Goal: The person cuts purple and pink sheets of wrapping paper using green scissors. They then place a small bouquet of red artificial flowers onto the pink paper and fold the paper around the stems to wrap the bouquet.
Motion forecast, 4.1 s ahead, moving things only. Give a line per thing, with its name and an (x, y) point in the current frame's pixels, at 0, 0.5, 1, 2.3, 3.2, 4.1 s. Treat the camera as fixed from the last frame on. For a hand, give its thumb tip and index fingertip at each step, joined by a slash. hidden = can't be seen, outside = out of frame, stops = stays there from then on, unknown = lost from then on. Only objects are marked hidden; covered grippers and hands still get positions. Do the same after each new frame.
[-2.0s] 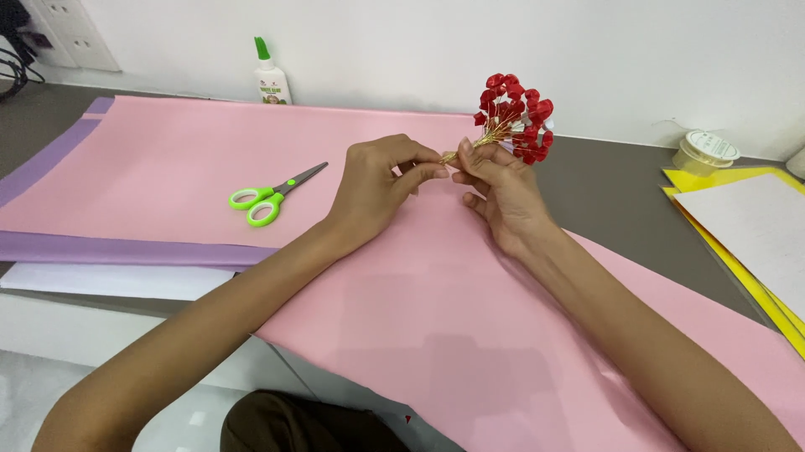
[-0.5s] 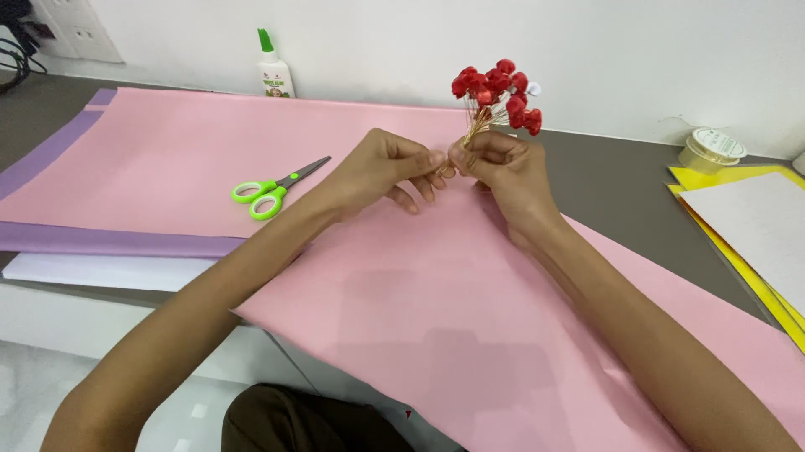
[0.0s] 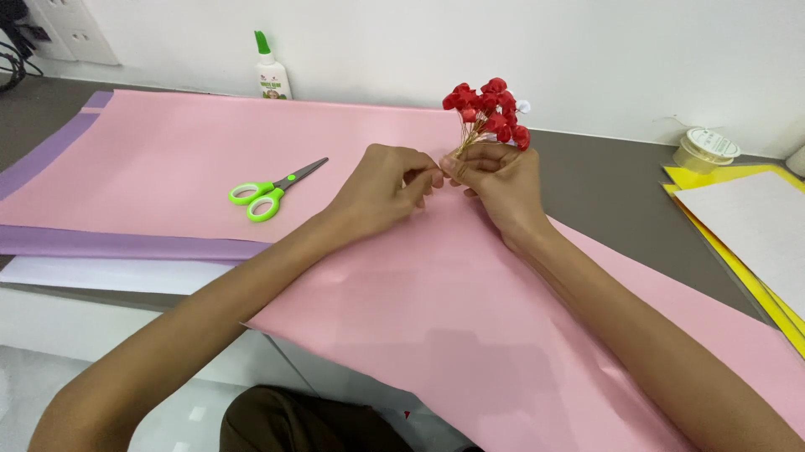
red artificial flower bouquet: (483, 121) (486, 107) (479, 109) (484, 105) (402, 54) (414, 105)
pink and purple double-sided wrapping sheet: (516, 335) (516, 335) (516, 335) (516, 335) (516, 335) (506, 353)
left hand: (433, 175)/(438, 186) (431, 166)/(443, 182) (440, 172)/(450, 181) (439, 169)/(445, 177) (388, 126)/(394, 116) (397, 154)/(407, 149)
right hand: (446, 166)/(452, 161) (449, 155)/(453, 157) (447, 153)/(452, 156) (449, 144)/(446, 150) (453, 200)/(472, 156) (447, 168)/(436, 166)

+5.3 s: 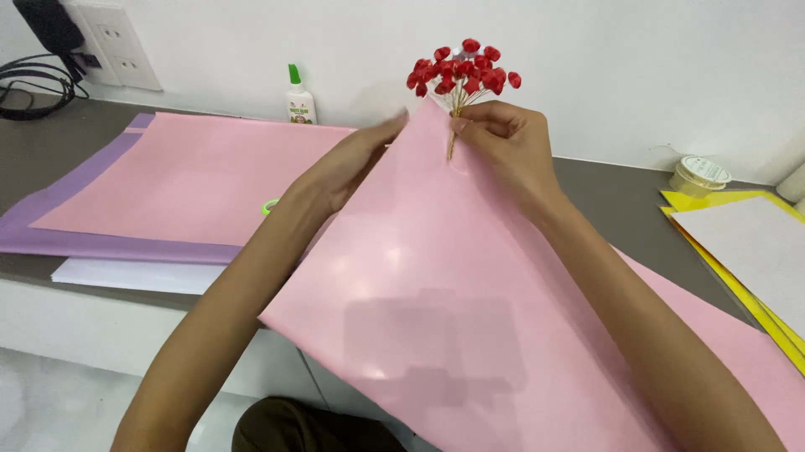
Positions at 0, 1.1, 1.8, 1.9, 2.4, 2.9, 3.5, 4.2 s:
red artificial flower bouquet: (460, 83) (445, 118) (449, 76) (446, 74) (446, 83) (454, 122) (452, 98) (448, 112)
pink and purple double-sided wrapping sheet: (509, 320) (501, 316) (487, 313) (482, 313) (490, 314) (505, 306) (546, 301) (528, 321)
left hand: (408, 109)/(437, 135) (418, 141)/(427, 145) (405, 128)/(416, 117) (406, 126)/(418, 117) (417, 133)/(432, 133) (399, 111)/(420, 114) (373, 90)/(425, 115) (338, 206)/(358, 180)
right hand: (457, 128)/(456, 116) (443, 155)/(443, 145) (440, 116)/(442, 111) (439, 112)/(440, 106) (435, 125)/(440, 117) (446, 157)/(443, 151) (461, 135)/(454, 123) (450, 146)/(442, 139)

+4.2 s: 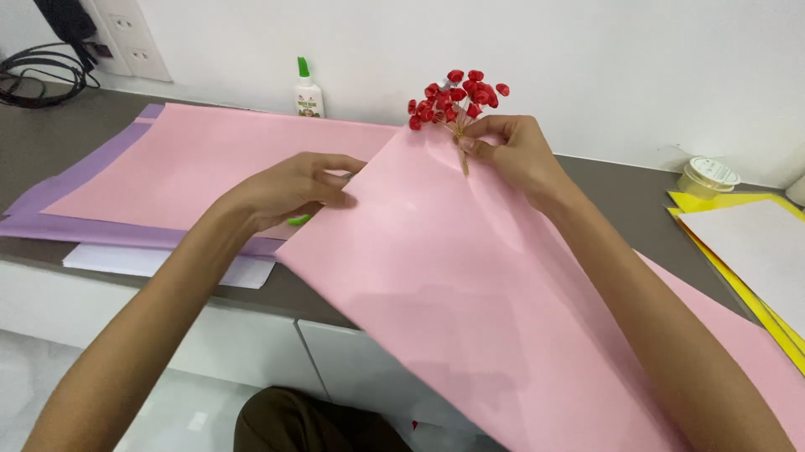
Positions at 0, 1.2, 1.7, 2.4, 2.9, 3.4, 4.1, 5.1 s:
red artificial flower bouquet: (458, 108) (553, 163) (567, 158) stops
pink and purple double-sided wrapping sheet: (535, 320) (558, 337) (558, 337) (558, 337) (536, 321) (610, 299) (601, 266) (624, 250)
green-handled scissors: (299, 218) (313, 190) (372, 169) (373, 154) (317, 96) (362, 162) (374, 155) (337, 174)
left hand: (345, 200)/(365, 174) (292, 206)/(283, 201) (379, 196)/(367, 193) (375, 193)/(371, 173) (334, 145)/(330, 110) (366, 206)/(355, 177) (372, 173)/(366, 173) (367, 205)/(411, 172)
right hand: (459, 142)/(451, 135) (571, 180)/(573, 177) (483, 224)/(496, 197) (439, 253)/(454, 221) (610, 282)/(630, 285) (765, 175)/(744, 173) (698, 190)/(684, 185) (712, 178)/(699, 162)

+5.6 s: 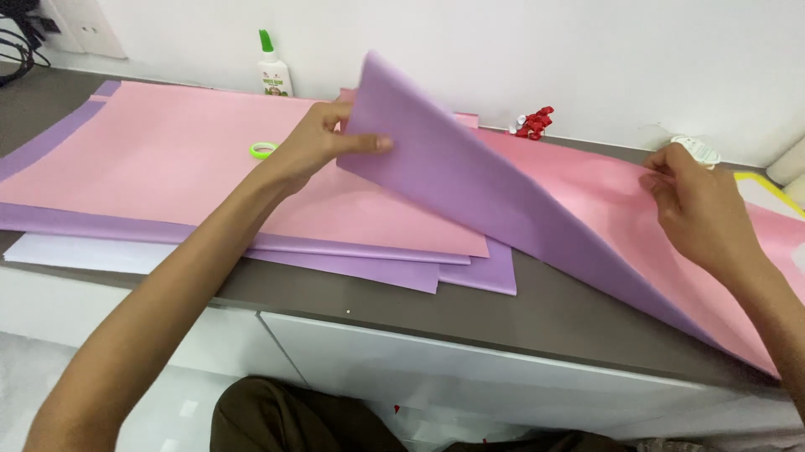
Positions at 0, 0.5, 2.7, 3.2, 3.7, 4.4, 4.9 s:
pink and purple double-sided wrapping sheet: (591, 232) (584, 230) (577, 235) (589, 238) (599, 264) (643, 143) (637, 149)
left hand: (387, 139)/(369, 146) (375, 116)/(369, 124) (313, 78)/(303, 38) (322, 78)/(312, 73) (320, 71)/(315, 72) (446, 285)/(472, 302) (497, 114)/(486, 115)
right hand: (652, 179)/(655, 175) (663, 163)/(656, 181) outside unknown

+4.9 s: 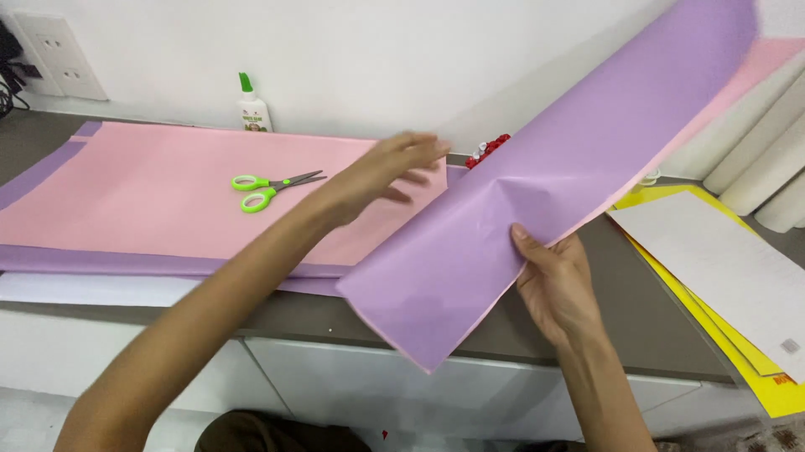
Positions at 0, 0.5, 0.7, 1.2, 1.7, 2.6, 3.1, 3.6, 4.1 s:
pink and purple double-sided wrapping sheet: (572, 169) (495, 237) (469, 255) (487, 265) (495, 276) (487, 280) (502, 280) (477, 294) (462, 305)
left hand: (449, 145)/(446, 145) (498, 142)/(506, 152) (508, 124)/(513, 136) (440, 89)/(436, 92) (440, 136)/(436, 139) (419, 127)/(419, 134) (399, 121)/(401, 137) (350, 125)/(335, 122) (362, 189)/(362, 175)
right hand: (518, 227)/(521, 200) (474, 309)/(471, 280) (466, 330)/(462, 297) (543, 397)/(512, 343) (559, 182)/(516, 197) (497, 116)/(494, 127) (490, 121)/(489, 131) (436, 141)/(438, 143) (407, 161)/(430, 151)

